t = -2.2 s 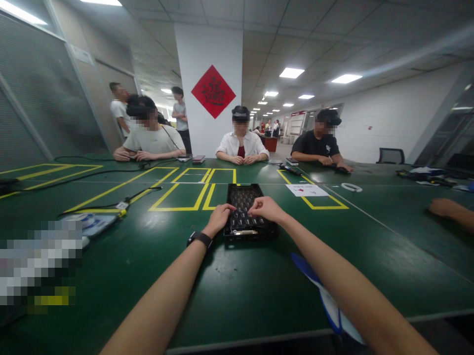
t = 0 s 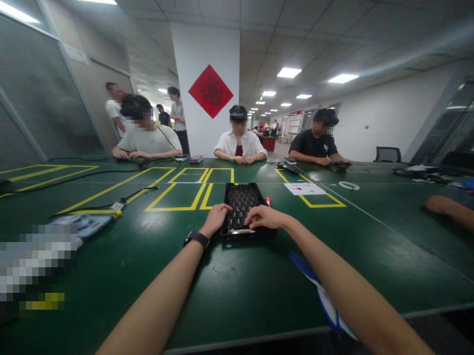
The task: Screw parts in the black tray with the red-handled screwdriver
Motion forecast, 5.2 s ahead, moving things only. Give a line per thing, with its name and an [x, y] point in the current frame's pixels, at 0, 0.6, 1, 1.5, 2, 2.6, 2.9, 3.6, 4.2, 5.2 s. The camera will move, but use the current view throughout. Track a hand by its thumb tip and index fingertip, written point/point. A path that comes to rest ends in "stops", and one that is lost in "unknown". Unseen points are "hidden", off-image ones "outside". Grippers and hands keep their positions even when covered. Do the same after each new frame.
red and black screwdriver: [269, 203] [269, 203] [270, 204] [252, 183] [254, 191] [257, 191] [256, 190] [254, 191] [254, 193] [257, 193]
left hand: [225, 210]/[232, 211] [223, 211]/[229, 212] [224, 209]/[228, 209] [252, 215]/[247, 215] [252, 217]/[250, 216] [252, 220]/[249, 218] [253, 219]/[252, 218] [252, 220]/[247, 219] [251, 218]/[249, 216] [245, 220]/[249, 220]
right hand: [251, 229]/[247, 225] [272, 210]/[275, 212] [270, 206]/[272, 211] [251, 193]/[249, 194] [253, 200]/[249, 200] [253, 199]/[250, 198] [253, 200]/[249, 199] [254, 199]/[250, 197] [254, 199]/[252, 197] [258, 198]/[254, 198]

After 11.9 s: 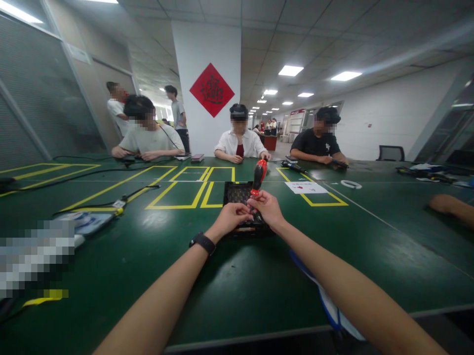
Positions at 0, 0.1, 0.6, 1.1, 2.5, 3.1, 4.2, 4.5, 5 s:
left hand: [253, 218]/[252, 215] [253, 219]/[251, 217] [253, 216]/[251, 215] [252, 216]/[252, 218] [252, 217]/[252, 217] [251, 215]/[251, 218] [237, 204]/[240, 203] [233, 208]/[239, 203] [230, 203]/[234, 200]
right hand: [250, 201]/[253, 200] [249, 202]/[252, 200] [252, 199]/[250, 197] [253, 198]/[249, 196] [254, 198]/[249, 195] [255, 198]/[249, 195] [261, 192]/[258, 194] [258, 197]/[258, 197] [257, 197]/[257, 196]

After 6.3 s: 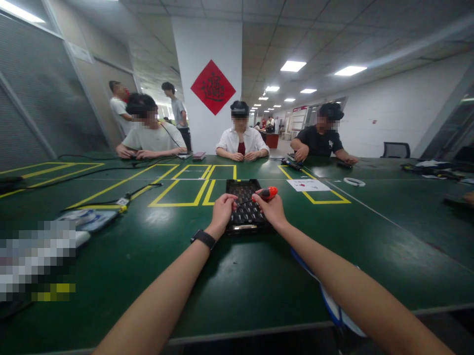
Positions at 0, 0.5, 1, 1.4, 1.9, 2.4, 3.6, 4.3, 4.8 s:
red and black screwdriver: [258, 196] [271, 196] [272, 196] [273, 195] [272, 195] [271, 195] [267, 191] stops
left hand: [233, 200]/[237, 199] [239, 207]/[241, 203] [243, 208]/[242, 205] [243, 206]/[242, 206] [244, 209]/[241, 209] [245, 210]/[241, 210] [255, 208]/[252, 217] [256, 208]/[253, 221] [257, 208]/[253, 224]
right hand: [257, 196]/[258, 195] [276, 188]/[276, 195] stops

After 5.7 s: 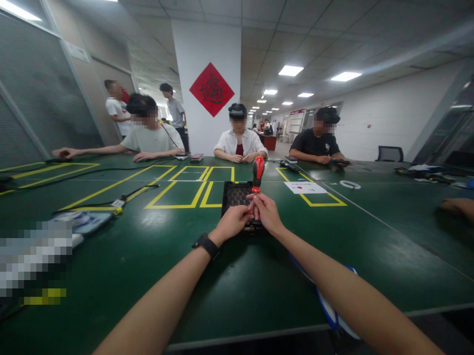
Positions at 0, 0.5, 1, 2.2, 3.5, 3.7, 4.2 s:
right hand: [258, 196]/[250, 198] [256, 197]/[251, 199] [256, 197]/[253, 198] [264, 193]/[258, 188] stops

